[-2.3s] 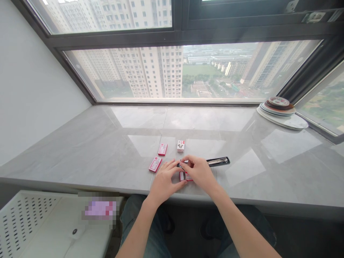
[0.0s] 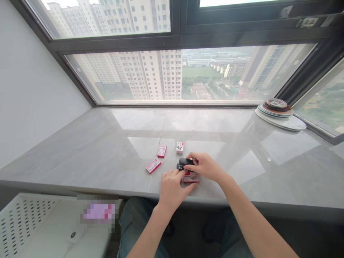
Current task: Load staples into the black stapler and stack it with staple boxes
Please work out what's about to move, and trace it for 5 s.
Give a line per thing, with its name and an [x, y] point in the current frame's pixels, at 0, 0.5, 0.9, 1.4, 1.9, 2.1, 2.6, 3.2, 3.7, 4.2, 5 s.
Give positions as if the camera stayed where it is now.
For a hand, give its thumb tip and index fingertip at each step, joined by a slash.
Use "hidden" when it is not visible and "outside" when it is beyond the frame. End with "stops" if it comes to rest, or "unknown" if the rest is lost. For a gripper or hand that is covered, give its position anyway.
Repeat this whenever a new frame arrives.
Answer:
black stapler: [186, 163] [190, 162] [190, 162] [192, 160] [196, 166] [185, 163] [146, 155] stops
red staple box: [191, 178] [164, 172] [161, 172] [169, 163] hidden hidden hidden hidden [137, 160] stops
red staple box: [153, 166] [155, 164] [155, 168] hidden hidden hidden hidden hidden [131, 159] stops
red staple box: [162, 151] [162, 151] [162, 151] [167, 151] [173, 147] [169, 151] [137, 148] stops
small white printed box: [180, 148] [180, 148] [180, 148] [180, 148] [180, 148] [176, 152] [141, 148] stops
left hand: [194, 183]/[190, 174] [168, 175]/[161, 170] [165, 170]/[159, 170] [173, 161]/[170, 154] [182, 157]/[182, 147] [177, 162]/[178, 151] [141, 156]/[143, 148] [137, 153]/[140, 146] [181, 165]/[182, 154] [187, 167]/[185, 154] [186, 167]/[185, 154]
right hand: [186, 166]/[188, 162] [189, 164]/[193, 161] [189, 164]/[193, 162] [193, 161]/[193, 158] [195, 159]/[195, 154] [185, 157]/[184, 152] [147, 152]/[145, 150] [169, 155]/[170, 146] [196, 166]/[194, 154] [194, 168]/[194, 154] [195, 168]/[194, 154]

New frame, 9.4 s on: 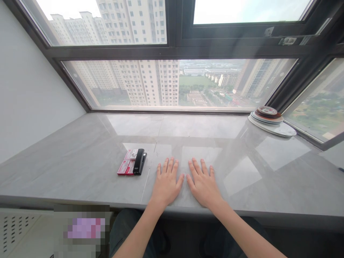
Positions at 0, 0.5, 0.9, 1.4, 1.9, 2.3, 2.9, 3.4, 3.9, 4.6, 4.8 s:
black stapler: [140, 162] [140, 162] [140, 162] [138, 162] [175, 162] [175, 161] [188, 162] stops
red staple box: [130, 168] [130, 168] [130, 168] [130, 168] [130, 168] [130, 168] [130, 168] [137, 171] [181, 183] [182, 179] [180, 179]
left hand: [182, 175]/[180, 162] [182, 175]/[180, 161] [182, 176]/[180, 162] [178, 200]/[183, 185] [171, 181]/[173, 173] [179, 182]/[177, 167] [171, 179]/[170, 165] [139, 176]/[135, 168] [180, 188]/[183, 175] [180, 185]/[182, 171] [179, 186]/[182, 172]
right hand: [189, 176]/[189, 162] [189, 176]/[190, 161] [190, 177]/[190, 162] [133, 159]/[145, 148] [177, 164]/[168, 156] [173, 157]/[174, 154] [214, 164]/[211, 158] [202, 176]/[199, 172] [187, 179]/[191, 188] [186, 178]/[186, 181] [185, 179]/[185, 181]

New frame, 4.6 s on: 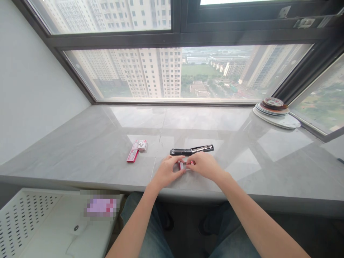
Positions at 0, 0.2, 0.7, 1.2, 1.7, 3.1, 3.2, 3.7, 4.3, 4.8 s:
black stapler: [192, 150] [192, 150] [192, 150] [192, 150] [192, 150] [196, 159] [196, 159] [187, 157] [188, 155] [196, 160]
red staple box: [187, 165] [185, 165] [185, 165] [196, 166] [192, 168] [189, 171] [189, 171] [189, 171] [193, 166] [175, 165]
left hand: [184, 171]/[187, 158] [184, 171]/[187, 159] [184, 171]/[187, 158] [183, 166]/[185, 157] [178, 160]/[180, 157] [182, 165]/[180, 161] [182, 165]/[180, 161] [182, 165]/[180, 160] [183, 179]/[201, 178] [177, 175]/[181, 159]
right hand: [190, 165]/[190, 168] [189, 165]/[189, 167] [190, 164]/[189, 166] [201, 170]/[200, 163] [191, 172]/[190, 164] [189, 166]/[185, 162] [196, 166]/[193, 165] [191, 156]/[189, 152] [190, 156]/[190, 154] [198, 157]/[194, 160]

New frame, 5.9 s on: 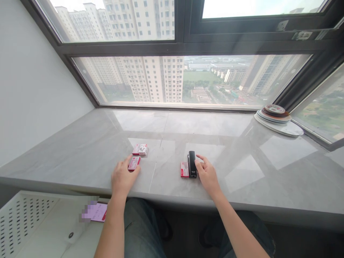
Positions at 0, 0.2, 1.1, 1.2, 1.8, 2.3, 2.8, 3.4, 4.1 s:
red staple box: [184, 169] [184, 169] [184, 169] [184, 169] [184, 169] [184, 169] hidden hidden [185, 178]
red staple box: [134, 163] [148, 171] [185, 171] [185, 171] [184, 170] [184, 170] hidden hidden [185, 176]
red staple box: [136, 150] [136, 150] [136, 150] [136, 150] [137, 158] [137, 164] [185, 169] stops
small white printed box: [144, 150] [144, 150] [144, 150] [144, 150] [144, 150] [144, 150] [144, 150] [144, 150] [153, 148]
left hand: [138, 165]/[132, 157] [152, 177]/[149, 163] [193, 185]/[189, 166] [193, 184]/[189, 166] [144, 149]/[148, 141] [141, 168]/[137, 158] [188, 179]/[190, 162] [189, 182]/[191, 162] [154, 143]/[154, 147]
right hand: [198, 161]/[196, 157] [197, 162]/[195, 158] [194, 164]/[191, 161] [194, 164]/[191, 161] unknown

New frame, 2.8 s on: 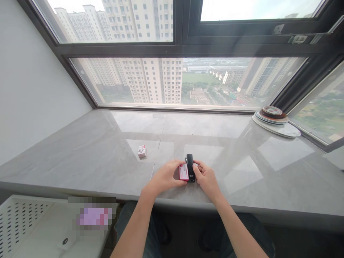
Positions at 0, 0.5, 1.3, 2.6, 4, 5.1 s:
black stapler: [190, 168] [191, 169] [192, 170] [244, 164] stops
red staple box: hidden hidden [183, 181] [236, 178] [236, 174] [236, 174]
red staple box: hidden hidden [184, 179] [237, 175] [238, 172] [238, 172]
red staple box: [184, 171] [184, 172] [184, 172] [240, 168] stops
small white printed box: [142, 151] [142, 151] [152, 150] [230, 155] stops
left hand: [186, 182]/[189, 165] [188, 185]/[190, 164] [152, 145]/[152, 149] [238, 157]/[235, 153] unknown
right hand: [195, 165]/[192, 163] [194, 173]/[192, 167] [187, 185]/[188, 169] [241, 180]/[238, 174] unknown

